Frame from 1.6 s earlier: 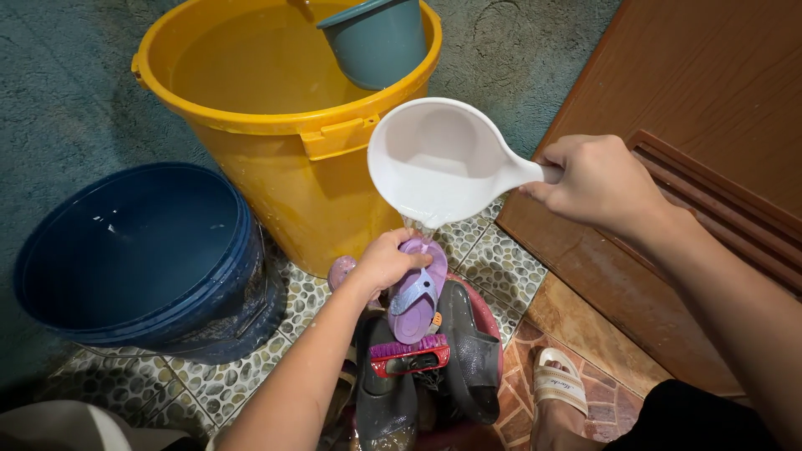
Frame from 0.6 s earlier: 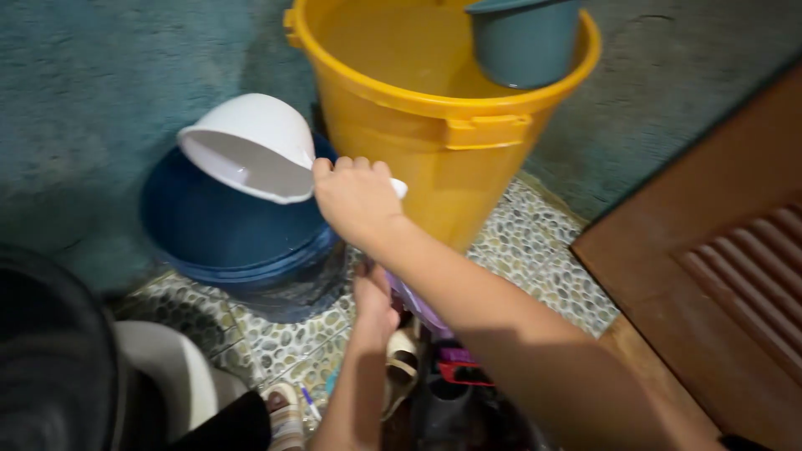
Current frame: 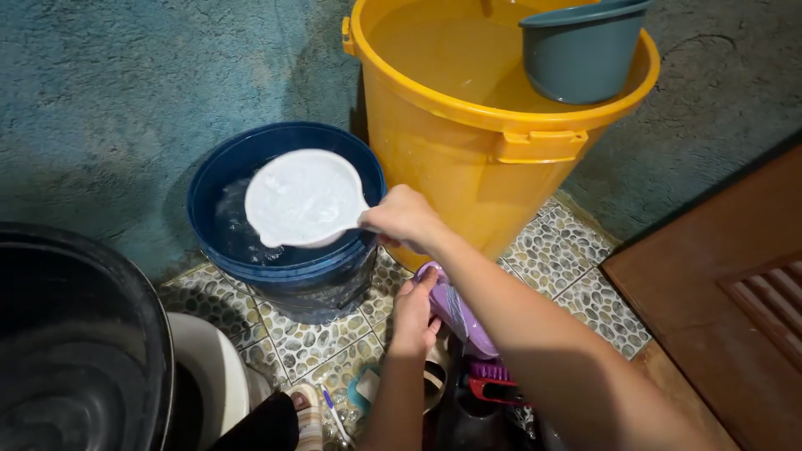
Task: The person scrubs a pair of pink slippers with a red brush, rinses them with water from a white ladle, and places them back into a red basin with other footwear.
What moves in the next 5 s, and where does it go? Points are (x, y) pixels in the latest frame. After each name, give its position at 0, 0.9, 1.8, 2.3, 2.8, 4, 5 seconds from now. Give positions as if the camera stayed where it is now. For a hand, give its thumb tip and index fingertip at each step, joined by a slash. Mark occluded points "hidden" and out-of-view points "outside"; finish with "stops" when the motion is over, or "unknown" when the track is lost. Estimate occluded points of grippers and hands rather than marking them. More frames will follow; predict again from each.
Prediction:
white plastic ladle: (308, 199) (486, 229) (577, 253) (632, 237) (379, 198) (278, 208) (278, 208)
lilac flip-flop with blue strap: (459, 313) (507, 384) (536, 372) (531, 338) (489, 307) (429, 283) (384, 297)
red scrub brush with purple bristles: (494, 382) (494, 382) (494, 382) (494, 382) (494, 382) (477, 362) hidden
left hand: (431, 269)/(431, 269) (500, 325)/(501, 312) (555, 335)/(549, 321) (542, 299)/(538, 282) (470, 279)/(480, 283) (415, 243)/(419, 233) (375, 263)/(386, 263)
right hand: (363, 219)/(378, 232) (506, 278)/(501, 299) (591, 283)/(589, 295) (639, 269)/(656, 272) (423, 236)/(424, 220) (475, 325)/(459, 333) (368, 410)/(380, 381)

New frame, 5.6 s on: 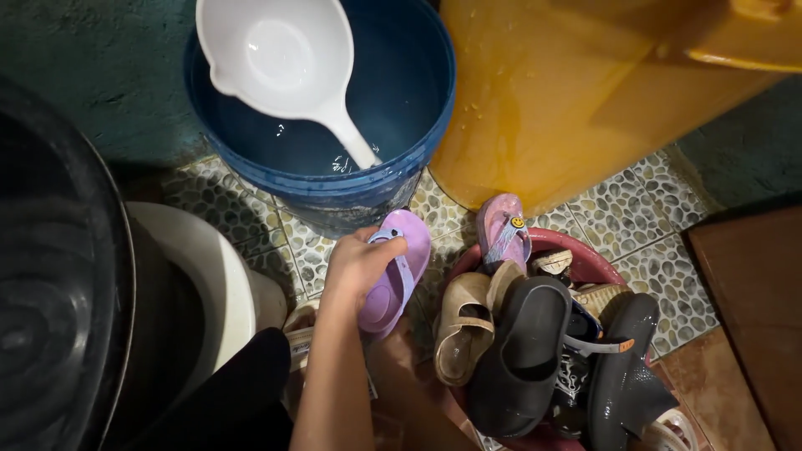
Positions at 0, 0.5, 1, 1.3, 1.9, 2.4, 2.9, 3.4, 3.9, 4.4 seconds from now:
lilac flip-flop with blue strap: (393, 272) (406, 261) (480, 257) (573, 302) (592, 302) (623, 283) (622, 278) (646, 289) (645, 284) (662, 293)
red scrub brush with purple bristles: hidden hidden (587, 335) outside outside outside outside outside outside outside
left hand: (400, 245)/(387, 233) (387, 221)/(402, 226) (455, 223)/(472, 216) (618, 282)/(492, 215) (573, 267)/(618, 276) (596, 256)/(652, 277) (599, 249)/(652, 271) (626, 251)/(676, 276) (627, 247)/(679, 271) (637, 250)/(695, 286)
right hand: (374, 344)/(389, 329) (373, 331)/(384, 325) (531, 309)/(548, 255) (687, 381)/(697, 303) (643, 402)/(646, 347) (677, 349)/(679, 312) (671, 341)/(673, 307) (692, 361)/(693, 327) (698, 362)/(705, 321) (706, 376)/(712, 335)

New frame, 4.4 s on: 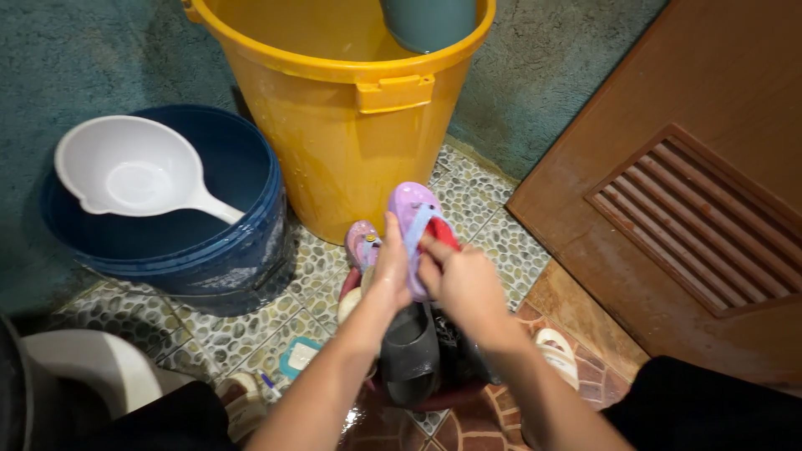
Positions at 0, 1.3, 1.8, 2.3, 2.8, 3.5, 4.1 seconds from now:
red scrub brush with purple bristles: (441, 237) (431, 271) (436, 282) (437, 290) (443, 284) (452, 235) (477, 256)
left hand: (388, 212)/(433, 220) (383, 213)/(422, 217) (389, 214)/(425, 218) (386, 211)/(423, 215) (385, 205)/(422, 209) (393, 207)/(434, 216) (389, 195)/(421, 209)
right hand: (425, 263)/(423, 240) (419, 292)/(414, 262) (423, 307)/(418, 277) (423, 315)/(416, 286) (429, 309)/(423, 279) (437, 259)/(435, 238) (440, 274)/(449, 283)

